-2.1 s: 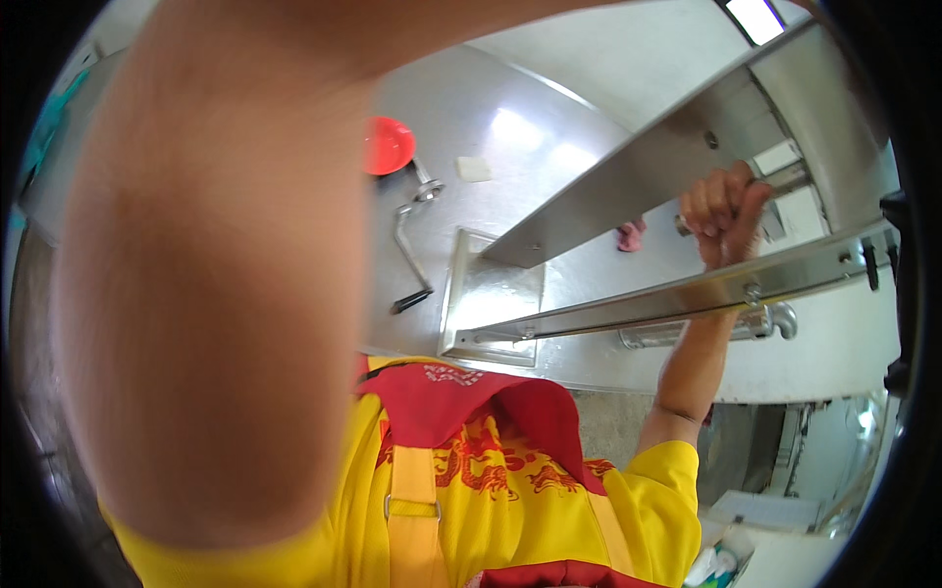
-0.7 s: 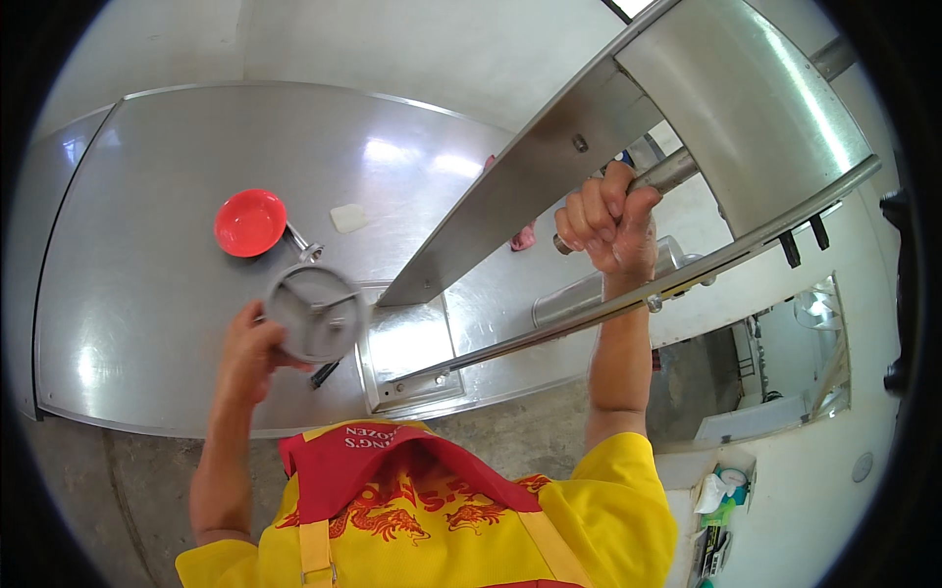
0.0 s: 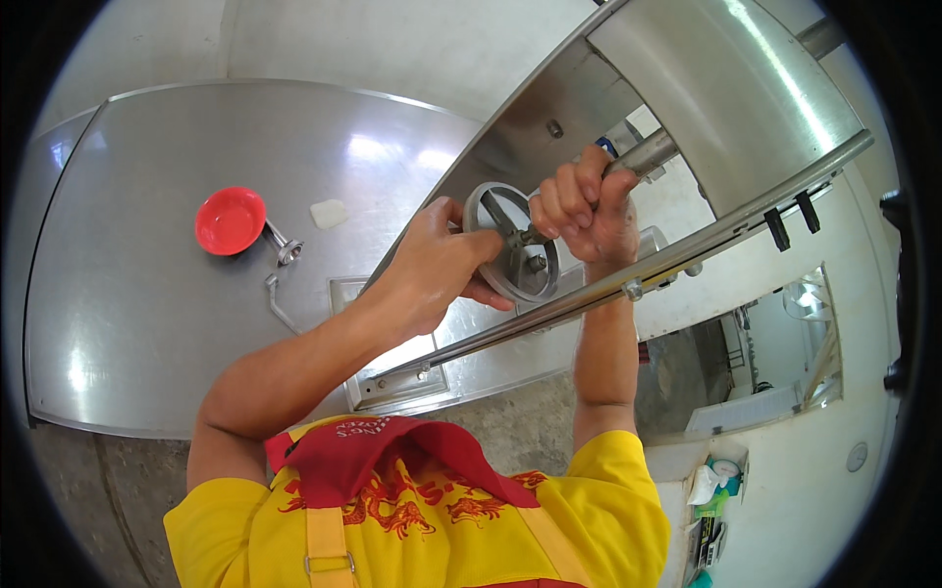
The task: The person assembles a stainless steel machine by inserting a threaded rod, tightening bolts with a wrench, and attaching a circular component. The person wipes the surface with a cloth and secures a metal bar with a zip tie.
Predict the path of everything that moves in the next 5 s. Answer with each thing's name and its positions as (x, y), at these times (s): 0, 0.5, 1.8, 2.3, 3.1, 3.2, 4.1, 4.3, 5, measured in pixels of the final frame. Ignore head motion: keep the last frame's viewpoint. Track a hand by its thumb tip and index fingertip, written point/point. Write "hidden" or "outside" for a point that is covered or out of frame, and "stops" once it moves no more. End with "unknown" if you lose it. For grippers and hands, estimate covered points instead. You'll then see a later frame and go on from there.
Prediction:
threaded steel rod: (636, 162) (593, 190) stops
left hand: (493, 241)/(488, 230) (504, 246)/(489, 233) (490, 177)/(500, 204) (495, 177)/(507, 204) (482, 236)/(490, 239) (484, 238)/(493, 243) (484, 216)/(490, 227) (485, 271)/(490, 269) (464, 236)/(492, 261)
right hand: (641, 177)/(594, 197) (611, 191)/(574, 171) (556, 227)/(541, 220) (556, 230)/(539, 224) (571, 256)/(550, 239) (567, 252)/(548, 235) (570, 242)/(545, 225) (559, 251)/(542, 236) (550, 244)/(543, 229)

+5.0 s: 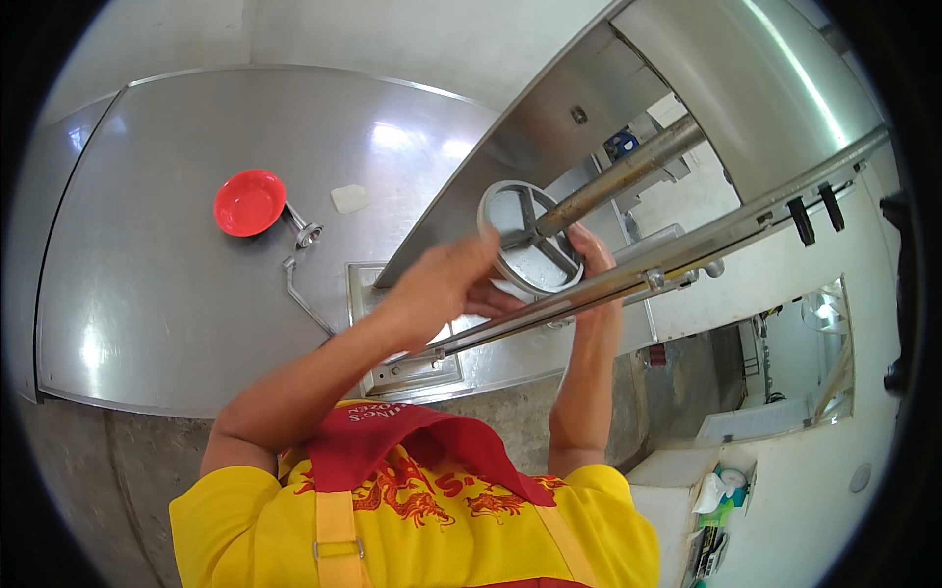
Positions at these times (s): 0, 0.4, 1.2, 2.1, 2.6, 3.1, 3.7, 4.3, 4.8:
round metal piston plate: (531, 237) (527, 241) (525, 239) (520, 236) (526, 243) (522, 246) (518, 248) (516, 250) (521, 242)
left hand: (485, 218)/(512, 247) (506, 233)/(503, 230) (485, 259)/(495, 258) (483, 172)/(502, 207) (488, 229)/(509, 258) (501, 256)/(506, 271) (498, 246)/(511, 258) (499, 244)/(506, 257) (497, 184)/(510, 215)
right hand: (572, 233)/(564, 217) (588, 235)/(562, 227) (577, 244)/(562, 229) (547, 214)/(547, 193) (566, 218)/(550, 207) (574, 246)/(559, 233) (574, 255)/(553, 237) (579, 243)/(551, 235) (558, 208)/(536, 200)

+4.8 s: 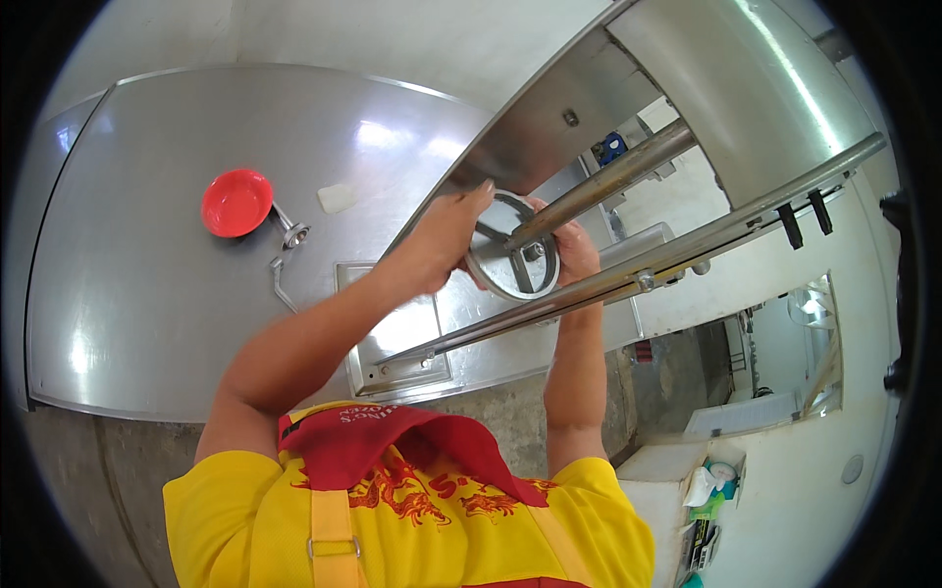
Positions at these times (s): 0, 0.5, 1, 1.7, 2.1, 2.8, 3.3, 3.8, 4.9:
left hand: (489, 188)/(500, 219) (479, 206)/(500, 253) (498, 254)/(506, 276) (490, 250)/(503, 267) (483, 179)/(500, 221) (468, 194)/(490, 241) (482, 244)/(483, 260) (488, 210)/(483, 234) (486, 206)/(487, 188)
right hand: (548, 212)/(526, 203) (540, 218)/(529, 212) (564, 248)/(543, 240) (564, 251)/(543, 242) (539, 211)/(530, 201) (545, 214)/(530, 207) (551, 244)/(533, 233) (544, 226)/(529, 217) (533, 216)/(516, 214)

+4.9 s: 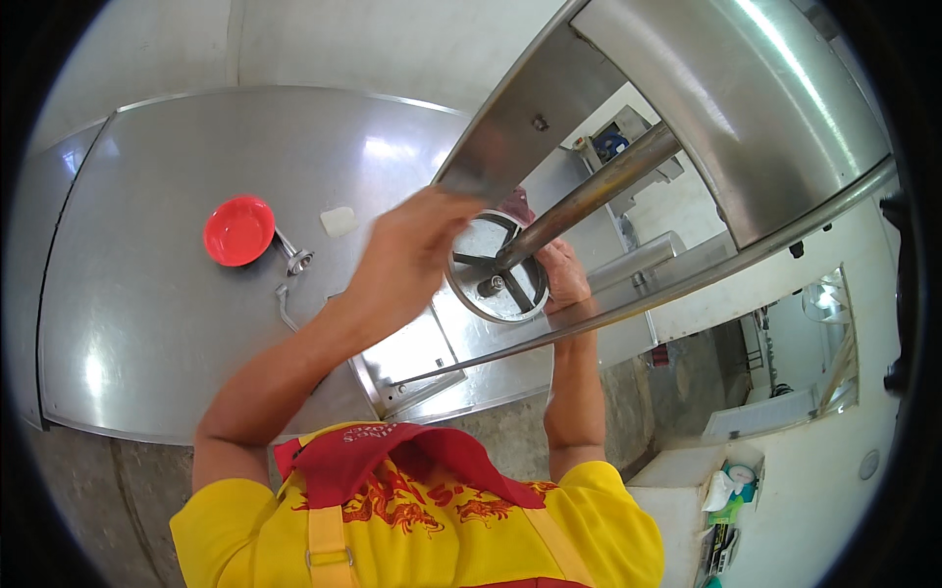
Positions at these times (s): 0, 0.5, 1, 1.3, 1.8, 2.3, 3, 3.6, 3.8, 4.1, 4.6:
round metal piston plate: (497, 266) (494, 273) (461, 306) (425, 331) (411, 337) stops
threaded steel rod: (592, 194) (590, 200) (566, 236) (559, 247) (548, 254) (519, 251) stops
maroon cloth: (515, 203) (515, 203) (515, 203) (515, 203) (515, 203) (515, 203) (515, 203) (527, 203) (519, 211) (516, 229) (521, 278)
left hand: (469, 234)/(470, 214) (452, 232)/(436, 288) (427, 279)/(419, 315) (400, 313)/(387, 337) (394, 325)/(377, 345) (339, 338)/(337, 357) (353, 388)/(348, 393) (251, 384)/(250, 390) (268, 472)/(271, 477) (320, 481)/(324, 487) (311, 465)/(314, 469)
right hand: (528, 234)/(510, 232) (537, 244)/(518, 234) (503, 283)/(488, 285) (450, 316)/(444, 324) (440, 328)/(437, 334) (565, 362)/(514, 339) (512, 352)/(496, 350) (511, 224)/(516, 215) (496, 235)/(499, 223) (481, 250)/(474, 249) (468, 347)/(466, 314)

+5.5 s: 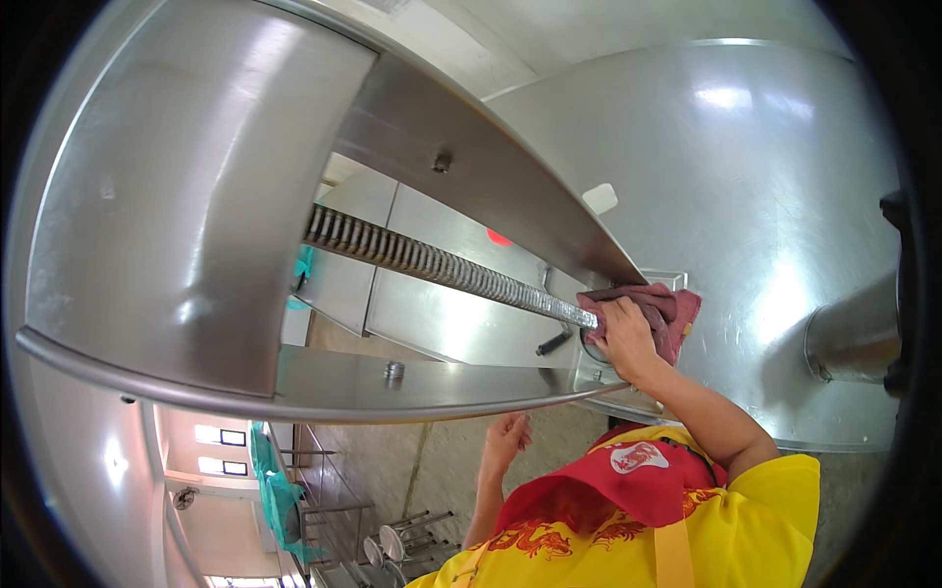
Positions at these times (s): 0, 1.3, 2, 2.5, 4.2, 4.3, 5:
maroon cloth: (652, 313) hidden hidden (721, 310) hidden hidden hidden
thin pale green strap: hidden hidden hidden (659, 378) (635, 418) (632, 425) (613, 426)
left hand: (525, 418)/(529, 424) (588, 356)/(587, 349) (590, 377)/(594, 368) (637, 378)/(638, 372) (615, 457)/(611, 456) (608, 462)/(605, 461) (573, 467)/(581, 470)
right hand: (599, 336)/(599, 308) (641, 373)/(643, 357) (663, 363)/(669, 350) (650, 418)/(661, 399) (674, 399)/(685, 385) (668, 404)/(679, 390) (657, 389)/(664, 382)

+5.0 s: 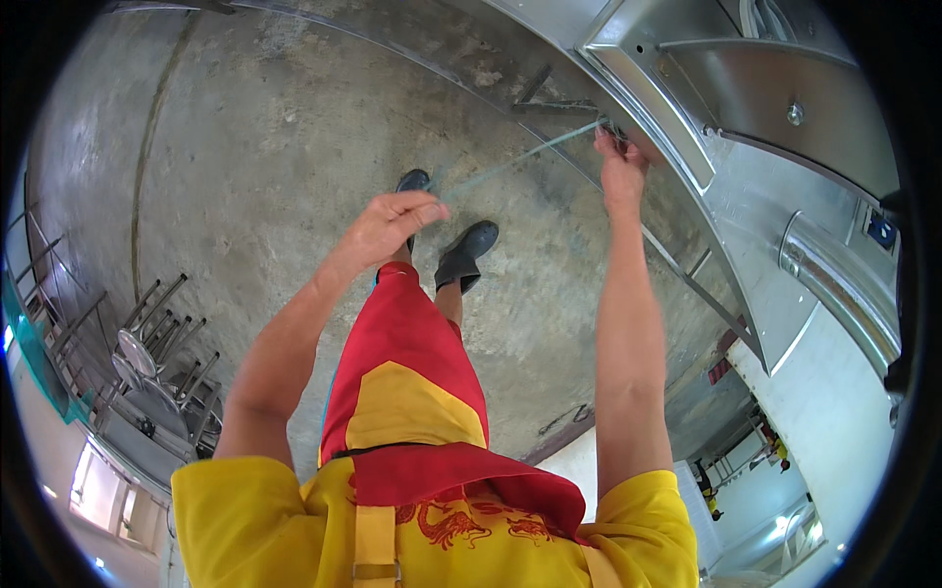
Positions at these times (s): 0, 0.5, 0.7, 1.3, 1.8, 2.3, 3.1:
thin pale green strap: (523, 156) (566, 169) (467, 175) (406, 131) (338, 111) (395, 154) (561, 299)
left hand: (451, 218)/(454, 223) (518, 250)/(507, 255) (389, 309)/(378, 316) (147, 289)/(151, 290) (59, 343)/(63, 337) unknown
right hand: (599, 131)/(605, 127) (596, 163)/(599, 151) (587, 155)/(594, 141) (612, 136)/(618, 129) (625, 149)/(638, 143) (579, 102)/(575, 101) (505, 410)/(502, 416)

